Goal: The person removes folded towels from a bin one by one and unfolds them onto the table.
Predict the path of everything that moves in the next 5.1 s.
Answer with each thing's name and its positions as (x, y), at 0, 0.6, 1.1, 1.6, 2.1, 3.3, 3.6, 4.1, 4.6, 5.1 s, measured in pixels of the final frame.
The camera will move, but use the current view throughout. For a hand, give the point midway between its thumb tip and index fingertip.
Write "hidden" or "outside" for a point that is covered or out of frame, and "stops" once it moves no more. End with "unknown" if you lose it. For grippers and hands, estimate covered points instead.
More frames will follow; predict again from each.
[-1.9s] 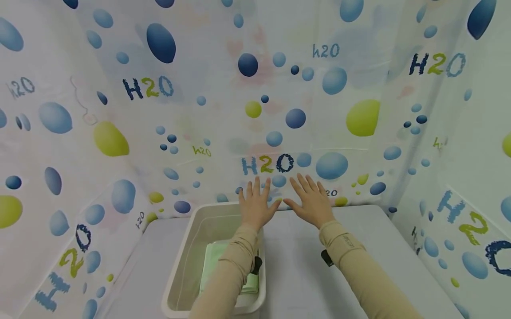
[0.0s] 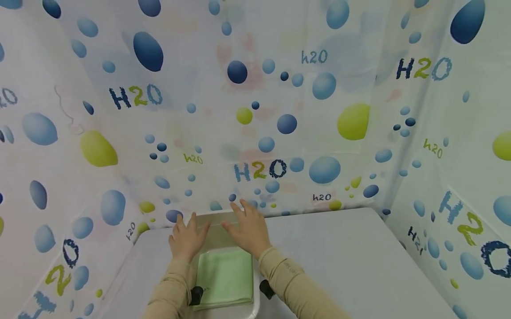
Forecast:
light green towel: (224, 277) (224, 277) (224, 277) (224, 277) (224, 277) (224, 277) (224, 277) (224, 277) (224, 277) (221, 264)
left hand: (195, 218) (186, 223) (181, 224) (177, 227) (177, 229) (179, 232) (179, 232) stops
right hand: (222, 213) (211, 214) (199, 223) (197, 228) (202, 238) (203, 258) (204, 263) (207, 265) (211, 269) (211, 277)

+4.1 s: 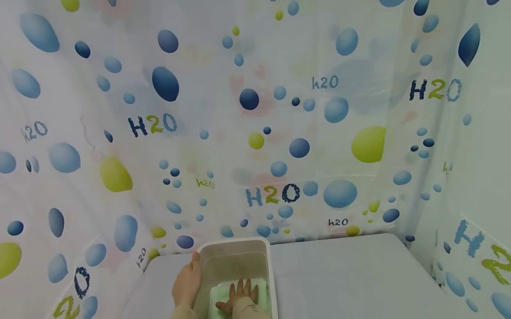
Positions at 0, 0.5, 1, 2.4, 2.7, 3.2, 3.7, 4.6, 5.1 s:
light green towel: (234, 304) (234, 304) (237, 303) (230, 299) (229, 296) (232, 281) (235, 268) (236, 261) (244, 251)
left hand: (190, 260) (190, 262) (190, 262) (191, 259) (190, 259) (191, 259) (190, 258) (192, 254) (204, 248)
right hand: (218, 295) (222, 299) (222, 307) (216, 287) (216, 280) (222, 265) (225, 247) (227, 230) (238, 219)

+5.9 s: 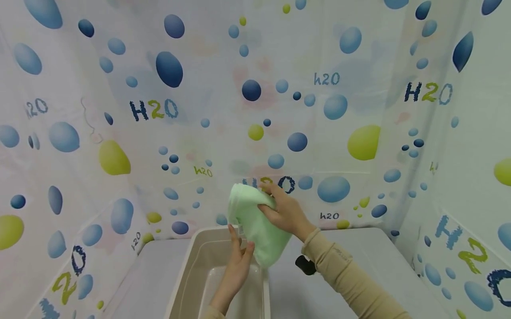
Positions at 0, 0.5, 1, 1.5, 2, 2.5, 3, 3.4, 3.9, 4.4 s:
light green towel: (259, 223) (264, 221) (273, 220) (285, 225) (301, 226) (317, 235) (323, 241) (324, 249) (331, 262) (326, 277)
left hand: (235, 233) (241, 235) (253, 235) (264, 236) (280, 231) (293, 237) (297, 245) (299, 255) (306, 266) (301, 279)
right hand: (253, 195) (259, 192) (272, 190) (286, 207) (309, 214) (322, 222) (327, 228) (327, 237) (330, 249) (325, 263)

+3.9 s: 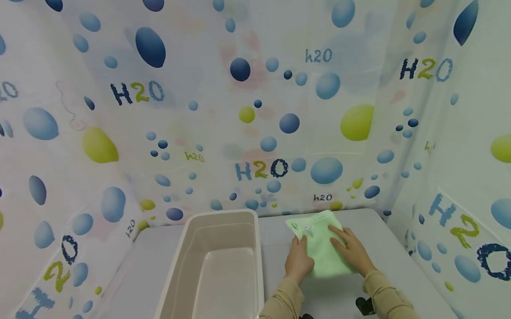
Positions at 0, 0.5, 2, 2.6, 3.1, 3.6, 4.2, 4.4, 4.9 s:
light green towel: (323, 245) (318, 259) (310, 266) stops
left hand: (298, 249) (294, 262) (286, 270) (287, 271) (283, 271) (280, 271) (280, 269) (281, 269) (284, 268)
right hand: (323, 233) (318, 246) (311, 257) (311, 258) (311, 254) (287, 259) (282, 264) (283, 267) (286, 259)

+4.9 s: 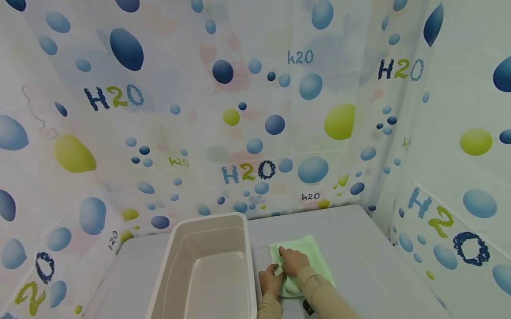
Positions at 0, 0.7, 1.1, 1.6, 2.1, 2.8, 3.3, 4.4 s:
light green towel: (303, 267) (305, 269) (309, 264) (321, 262) (323, 265) stops
right hand: (277, 260) (291, 253) (315, 243) (344, 240) (356, 250) (355, 252) (348, 255) (326, 262)

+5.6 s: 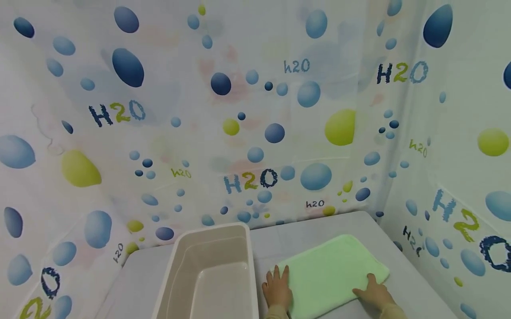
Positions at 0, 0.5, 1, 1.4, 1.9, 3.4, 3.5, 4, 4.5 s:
light green towel: (329, 275) (328, 276) (320, 272) (319, 268) (320, 267) (309, 269) (309, 269) (308, 270) (305, 272)
left hand: (280, 277) (281, 282) (279, 289) (280, 294) (280, 283) (272, 308) (278, 307) (279, 304) (282, 313)
right hand: (353, 284) (351, 283) (346, 267) (343, 261) (332, 277) (322, 269) stops

